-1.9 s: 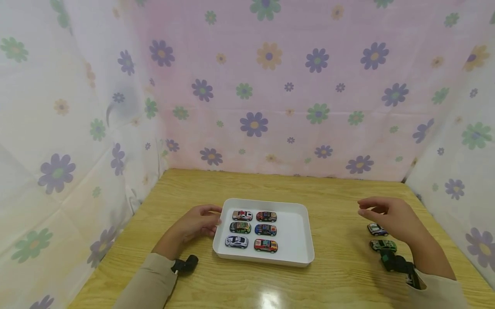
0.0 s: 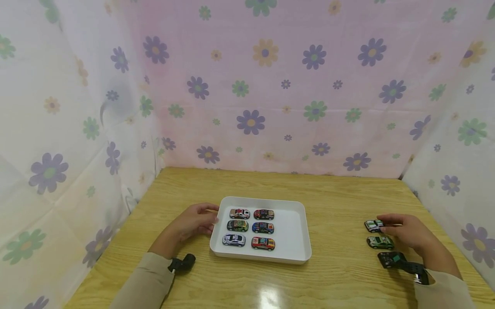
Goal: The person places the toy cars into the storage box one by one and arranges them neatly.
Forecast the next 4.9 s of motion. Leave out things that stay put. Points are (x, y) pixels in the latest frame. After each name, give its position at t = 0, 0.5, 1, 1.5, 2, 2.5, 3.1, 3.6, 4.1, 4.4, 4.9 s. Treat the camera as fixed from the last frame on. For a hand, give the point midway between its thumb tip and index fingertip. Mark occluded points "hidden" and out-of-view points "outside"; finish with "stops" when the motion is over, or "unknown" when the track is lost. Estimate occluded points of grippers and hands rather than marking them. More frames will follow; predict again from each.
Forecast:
white, green and blue toy car: (375, 226) (375, 226) (373, 220) (365, 211) (351, 207) (332, 204) (307, 202) (296, 206) (291, 212) (289, 216) (288, 218)
right hand: (374, 222) (375, 223) (373, 219) (364, 211) (350, 208) (332, 203) (308, 202) (295, 205) (289, 211) (286, 213) (285, 216)

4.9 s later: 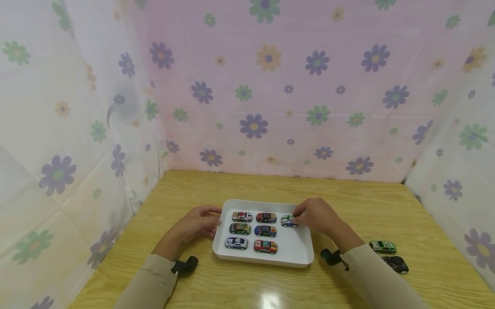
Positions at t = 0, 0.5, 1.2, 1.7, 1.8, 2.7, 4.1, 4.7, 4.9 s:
right hand: (288, 219) (288, 219) (302, 214) (327, 217) (333, 217) (385, 230) (383, 242) stops

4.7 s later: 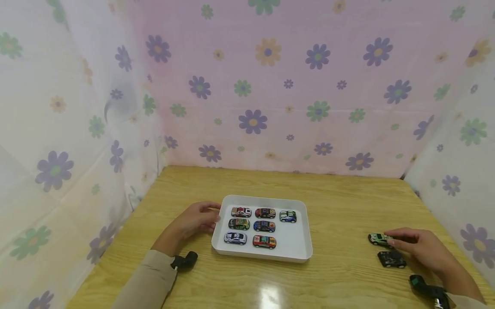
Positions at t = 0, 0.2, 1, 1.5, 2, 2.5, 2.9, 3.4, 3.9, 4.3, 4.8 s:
light green toy car: (381, 239) (382, 240) (375, 230) (359, 217) (337, 210) (323, 214) (314, 216) (301, 219) (294, 222) (292, 227) (291, 229)
right hand: (381, 237) (381, 236) (375, 228) (360, 215) (338, 208) (323, 212) (313, 214) (299, 218) (292, 221) (288, 225) (288, 228)

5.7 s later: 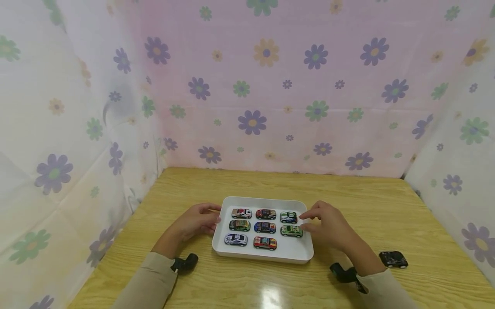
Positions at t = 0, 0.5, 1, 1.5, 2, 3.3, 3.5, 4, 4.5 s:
right hand: (295, 224) (325, 225) (366, 231) (389, 240) (389, 251) (390, 256) (390, 256) (389, 255) (384, 255)

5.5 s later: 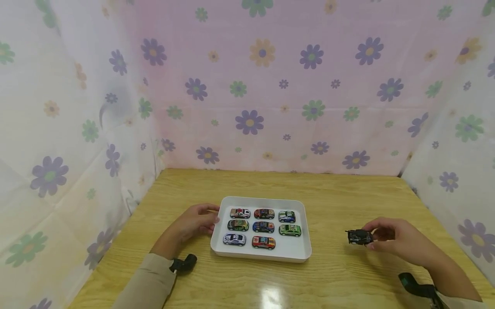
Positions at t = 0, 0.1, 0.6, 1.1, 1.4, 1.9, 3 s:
black toy car: (360, 237) (354, 232) (333, 222) (313, 217) (305, 222) (296, 231) (292, 241)
right hand: (361, 236) (355, 232) (333, 223) (314, 219) (305, 225) (295, 233) (289, 241)

